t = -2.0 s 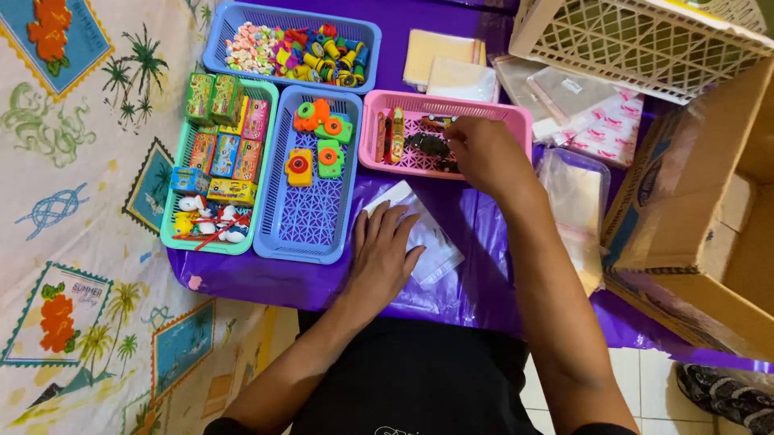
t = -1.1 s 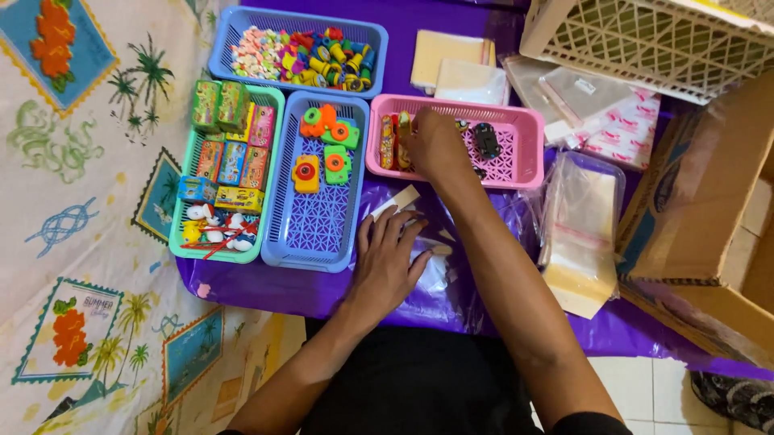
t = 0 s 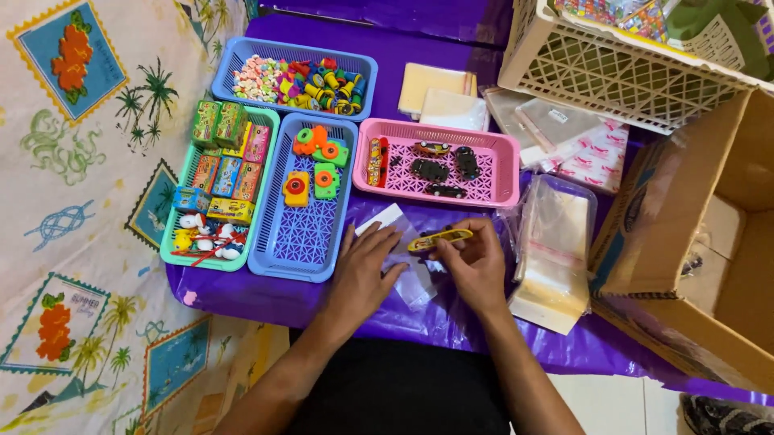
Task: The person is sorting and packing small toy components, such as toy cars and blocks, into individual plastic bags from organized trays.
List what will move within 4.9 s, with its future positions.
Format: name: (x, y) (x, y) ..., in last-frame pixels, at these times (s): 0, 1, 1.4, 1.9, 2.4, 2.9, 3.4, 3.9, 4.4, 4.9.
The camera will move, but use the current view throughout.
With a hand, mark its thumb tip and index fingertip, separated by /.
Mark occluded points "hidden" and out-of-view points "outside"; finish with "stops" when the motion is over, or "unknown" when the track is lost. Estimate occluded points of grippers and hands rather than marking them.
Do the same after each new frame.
yellow toy finger skateboard: (440, 239) (428, 250) (432, 251) (427, 250) stops
left hand: (405, 266)/(402, 235) (416, 244)/(419, 235) (416, 248)/(416, 245) (415, 246)/(408, 226) (417, 248)/(410, 244) (413, 246)/(411, 243) (418, 250)/(411, 222) (416, 251)/(408, 246) stops
right hand: (441, 243)/(455, 229) (439, 250)/(458, 252) (438, 247)/(451, 240) (437, 251)/(450, 246) (438, 249)/(450, 248) (434, 251)/(444, 244) (437, 250)/(453, 248) stops

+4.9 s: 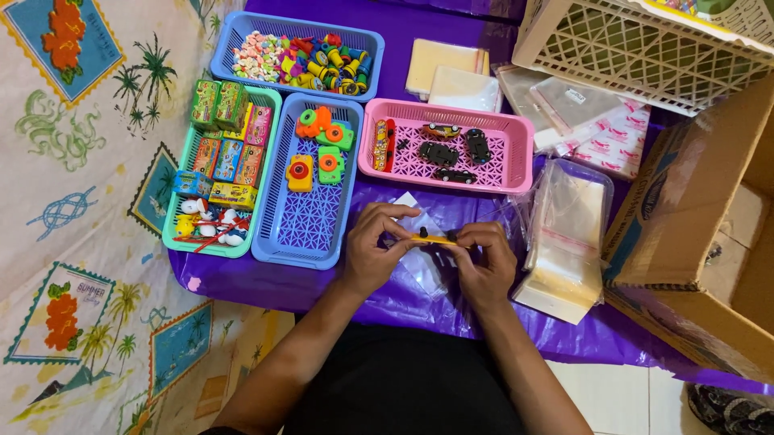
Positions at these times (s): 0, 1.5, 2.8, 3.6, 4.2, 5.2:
yellow toy finger skateboard: (433, 240) (433, 241) (444, 241) (448, 243) (442, 243) (440, 243)
left hand: (428, 236)/(411, 237) (426, 237)/(429, 225) (430, 236)/(425, 239) (432, 239)/(428, 239) (430, 239)/(424, 239) (426, 238)/(419, 236)
right hand: (445, 239)/(461, 242) (444, 239)/(460, 239) (451, 239)/(462, 237) (452, 241)/(469, 225) (450, 241)/(463, 244) (442, 242)/(455, 231)

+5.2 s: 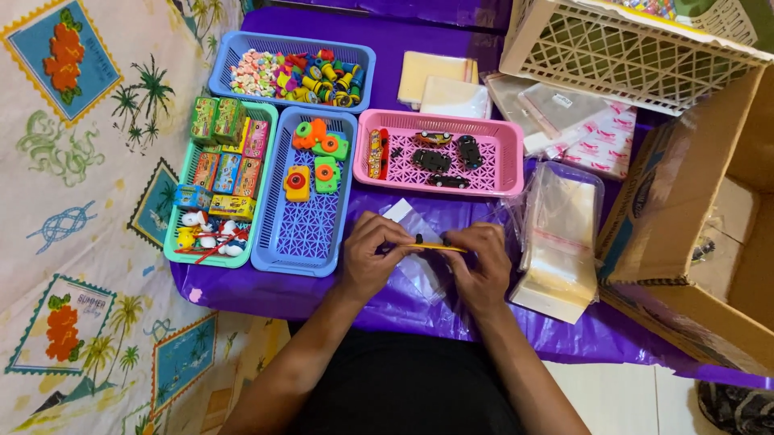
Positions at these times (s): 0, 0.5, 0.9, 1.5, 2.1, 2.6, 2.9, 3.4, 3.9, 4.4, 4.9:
right hand: (438, 246)/(450, 235) (439, 245)/(456, 249) (439, 244)/(457, 248) (438, 245)/(453, 229) (439, 242)/(457, 242) (443, 242)/(457, 246) (444, 241)/(458, 245) (442, 241)/(456, 243) (436, 251)/(436, 241) (435, 253)/(436, 247) (440, 246)/(443, 235)

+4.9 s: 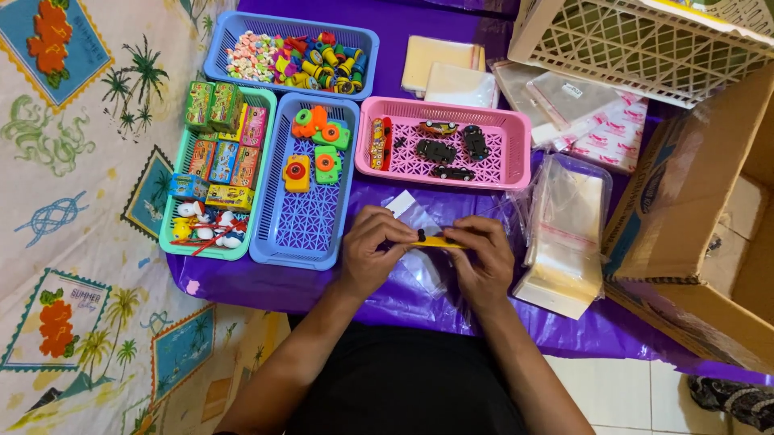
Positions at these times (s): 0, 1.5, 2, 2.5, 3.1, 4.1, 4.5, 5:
left hand: (422, 238)/(418, 238) (424, 236)/(416, 238) (420, 235)/(410, 241) (424, 238)/(419, 218) (423, 234)/(420, 228) (424, 238)/(421, 213) (415, 229)/(413, 221) (424, 238)/(425, 221)
right hand: (444, 240)/(447, 230) (444, 242)/(459, 245) (446, 243)/(460, 248) (444, 242)/(463, 228) (447, 241)/(461, 235) (457, 240)/(466, 221) (468, 238)/(466, 224) (466, 241)/(464, 228)

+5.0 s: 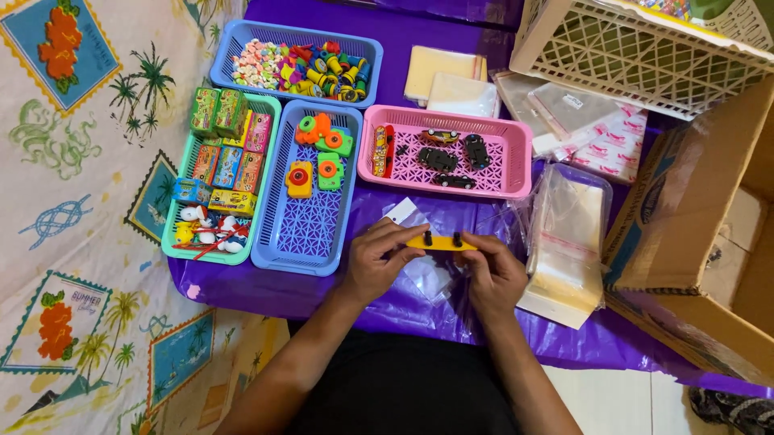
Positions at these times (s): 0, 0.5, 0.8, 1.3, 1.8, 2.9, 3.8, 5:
yellow toy finger skateboard: (441, 243) (440, 246) (442, 245) (442, 249) (444, 243) (446, 248) (480, 263) (460, 268)
left hand: (426, 245)/(427, 228) (420, 241)/(407, 261) (419, 239)/(412, 253) (428, 253)/(426, 233) (424, 239)/(427, 221) (434, 248)/(431, 236) (441, 289)/(437, 272) (442, 265)/(445, 260)
right hand: (468, 249)/(465, 235) (478, 244)/(467, 272) (481, 243)/(470, 275) (480, 239)/(465, 269) (482, 243)/(467, 269) (457, 252)/(461, 242) (480, 268)/(489, 264) (458, 278)/(488, 235)

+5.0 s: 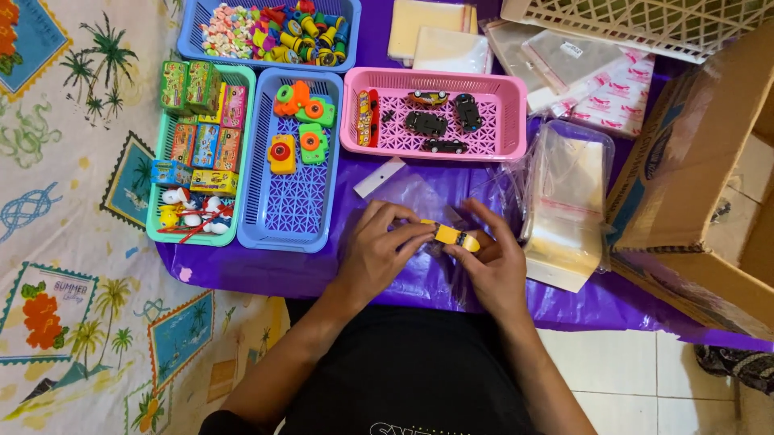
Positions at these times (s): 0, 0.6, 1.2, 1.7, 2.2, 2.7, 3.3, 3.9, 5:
yellow toy finger skateboard: (450, 236) (445, 239) (435, 229) (440, 224) (429, 223) (429, 230) (422, 228) stops
clear plastic bag with white header: (409, 210) (408, 212) (405, 215) (396, 215) (405, 218) (413, 217) (414, 222) stops
left hand: (430, 234)/(433, 229) (422, 229)/(423, 211) (420, 228)/(410, 205) (419, 222)/(410, 199) (430, 233)/(415, 195) (437, 251)/(423, 202) (428, 240)/(418, 199) (424, 233)/(421, 200) (425, 240)/(433, 207)
right hand: (449, 247)/(479, 200) (444, 246)/(454, 231) (454, 241)/(480, 212) (471, 226)/(475, 220) (461, 224)/(473, 222) (454, 228)/(462, 224) (445, 234)/(454, 230) (454, 229)/(458, 224) (458, 227)/(465, 226)

